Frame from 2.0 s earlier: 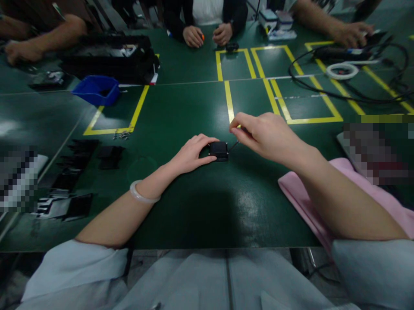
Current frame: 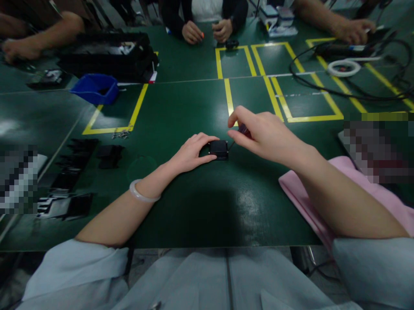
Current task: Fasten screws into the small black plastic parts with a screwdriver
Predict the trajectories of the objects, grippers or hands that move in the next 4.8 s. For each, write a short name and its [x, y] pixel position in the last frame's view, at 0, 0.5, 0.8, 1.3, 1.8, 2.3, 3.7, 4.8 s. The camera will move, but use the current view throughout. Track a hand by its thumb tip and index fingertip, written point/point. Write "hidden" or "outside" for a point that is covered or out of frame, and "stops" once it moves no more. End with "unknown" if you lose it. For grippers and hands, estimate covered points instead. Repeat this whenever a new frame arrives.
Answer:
right hand: [231, 133]/[228, 127] [238, 130]/[228, 126] [233, 129]/[230, 128] [236, 129]/[228, 126] [235, 130]/[228, 128] [235, 131]/[228, 128] [234, 131]/[229, 130] [230, 135]/[231, 136]

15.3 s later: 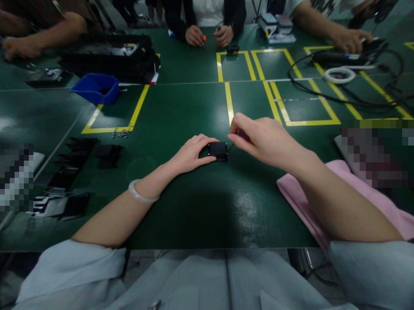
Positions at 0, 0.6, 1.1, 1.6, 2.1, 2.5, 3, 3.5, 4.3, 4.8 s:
right hand: [232, 136]/[231, 133] [232, 134]/[232, 135] [233, 136]/[228, 132] [230, 137]/[229, 135] [232, 134]/[230, 132] [231, 134]/[228, 133] [218, 134]/[226, 138] [229, 132]/[227, 131] [232, 136]/[229, 134] [231, 137]/[231, 136]

